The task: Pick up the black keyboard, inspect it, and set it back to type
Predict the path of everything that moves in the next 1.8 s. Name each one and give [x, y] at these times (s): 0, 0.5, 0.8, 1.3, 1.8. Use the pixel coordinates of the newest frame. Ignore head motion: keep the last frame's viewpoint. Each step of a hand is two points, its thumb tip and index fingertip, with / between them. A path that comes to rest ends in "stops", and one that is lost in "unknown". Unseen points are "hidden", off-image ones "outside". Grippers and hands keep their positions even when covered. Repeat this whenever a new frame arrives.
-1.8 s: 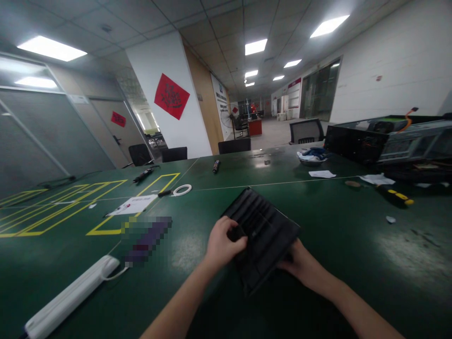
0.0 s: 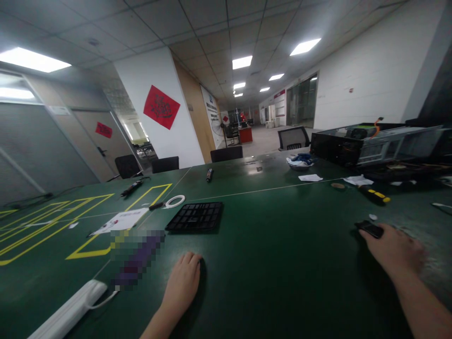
small black rectangular device: [370, 230] [361, 230] [359, 229] [289, 252] [289, 254]
left hand: [200, 264]/[204, 260] [196, 265]/[195, 271] [184, 251]/[186, 256] [198, 217]/[191, 219] [201, 219]/[193, 221]
right hand: [362, 226]/[377, 225] [359, 229]/[369, 228] [357, 227]/[364, 225] [292, 260]/[283, 241] [293, 264]/[282, 244]

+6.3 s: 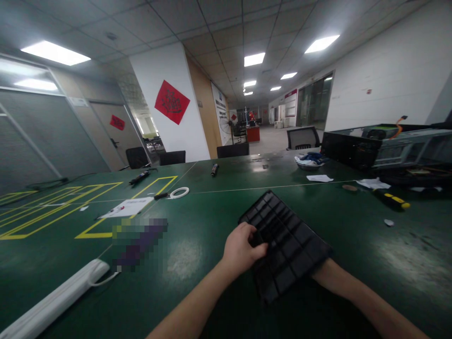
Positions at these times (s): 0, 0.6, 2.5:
black gridded keyboard: [281, 243] [201, 207] [198, 209]
small black rectangular device: hidden [290, 252] [305, 225]
left hand: [264, 245]/[256, 235] [205, 205]/[195, 210] unknown
right hand: [293, 261]/[284, 243] [294, 266]/[283, 242] [314, 218]/[302, 218]

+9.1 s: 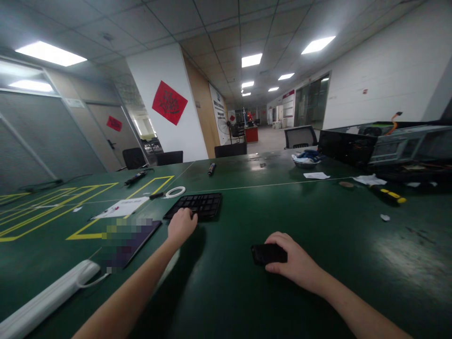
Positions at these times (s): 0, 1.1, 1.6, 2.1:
small black rectangular device: [269, 254] [412, 238] [356, 224] [280, 245]
left hand: [195, 216]/[191, 218] [188, 241]/[187, 238] [179, 241]/[177, 247] [193, 207]/[189, 213]
right hand: [268, 266]/[266, 248] [403, 241]/[411, 229] [350, 228]/[350, 219] [277, 251]/[276, 235]

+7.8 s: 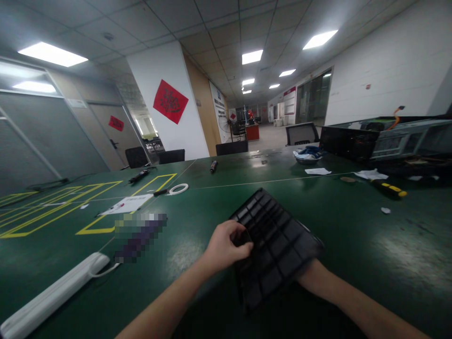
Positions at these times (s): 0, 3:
black gridded keyboard: [273, 245] [199, 202]
left hand: [247, 242]/[244, 235] [183, 240]/[181, 241]
right hand: [271, 263]/[266, 243] [386, 226]/[396, 211]

